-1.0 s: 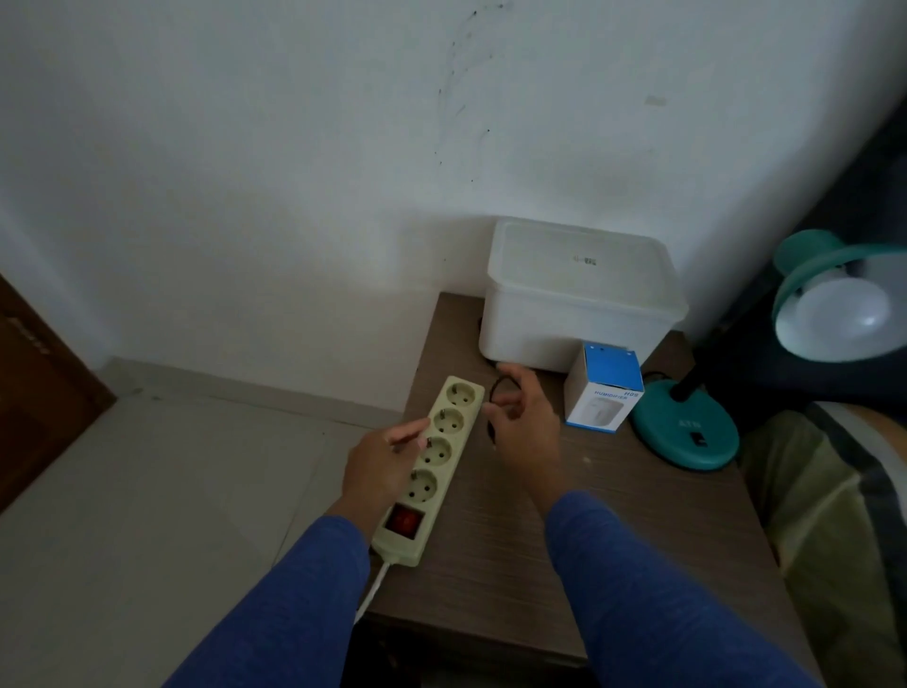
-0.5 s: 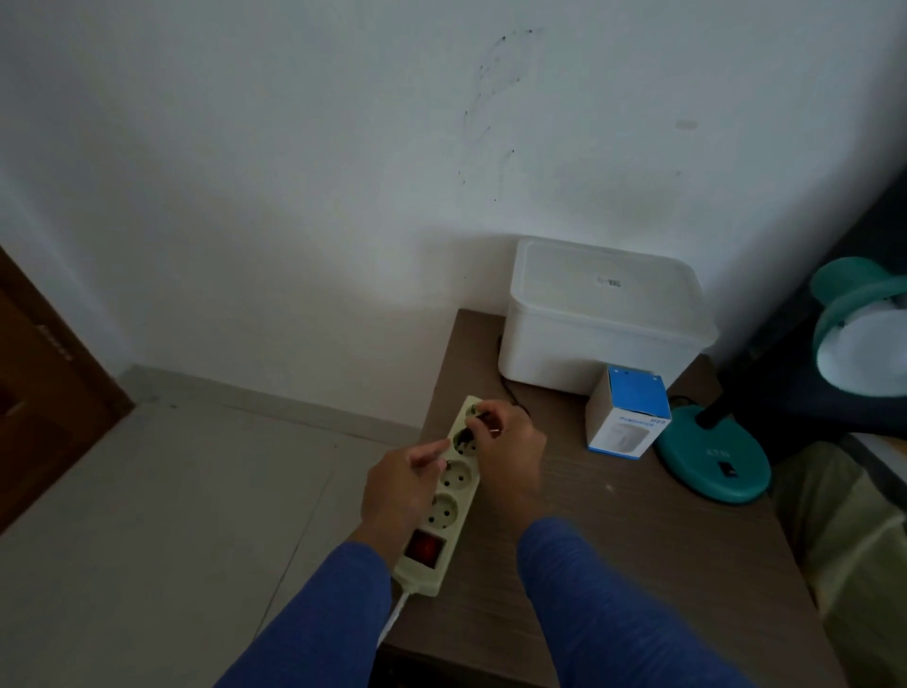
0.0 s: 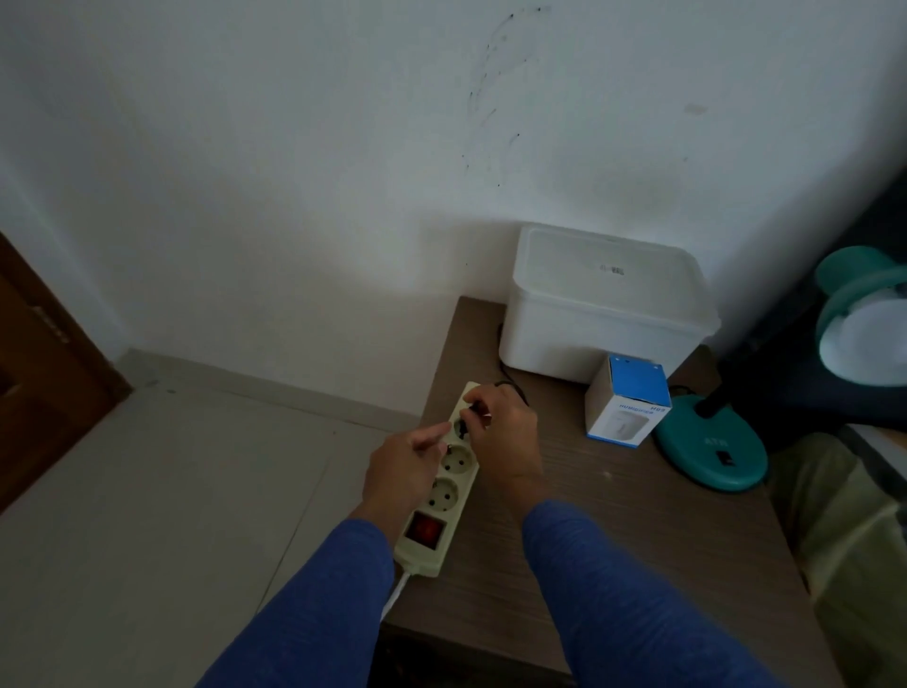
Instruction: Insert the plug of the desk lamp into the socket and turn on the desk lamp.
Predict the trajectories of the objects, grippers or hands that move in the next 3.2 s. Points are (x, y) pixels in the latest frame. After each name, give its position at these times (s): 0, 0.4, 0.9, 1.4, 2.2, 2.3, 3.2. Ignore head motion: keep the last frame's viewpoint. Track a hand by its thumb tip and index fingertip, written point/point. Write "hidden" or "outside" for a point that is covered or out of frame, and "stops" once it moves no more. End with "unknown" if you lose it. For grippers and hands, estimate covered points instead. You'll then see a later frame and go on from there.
left hand: (444, 437)/(450, 418) (444, 438)/(452, 418) (443, 437)/(450, 418) (514, 421)/(502, 405) (713, 464)/(702, 424) (710, 476)/(694, 428) (713, 488)/(684, 438)
right hand: (469, 410)/(467, 402) (468, 420)/(470, 417) (467, 426)/(464, 378) (600, 480)/(617, 455) (746, 482)/(746, 447) (733, 490)/(737, 456) (729, 487)/(726, 459)

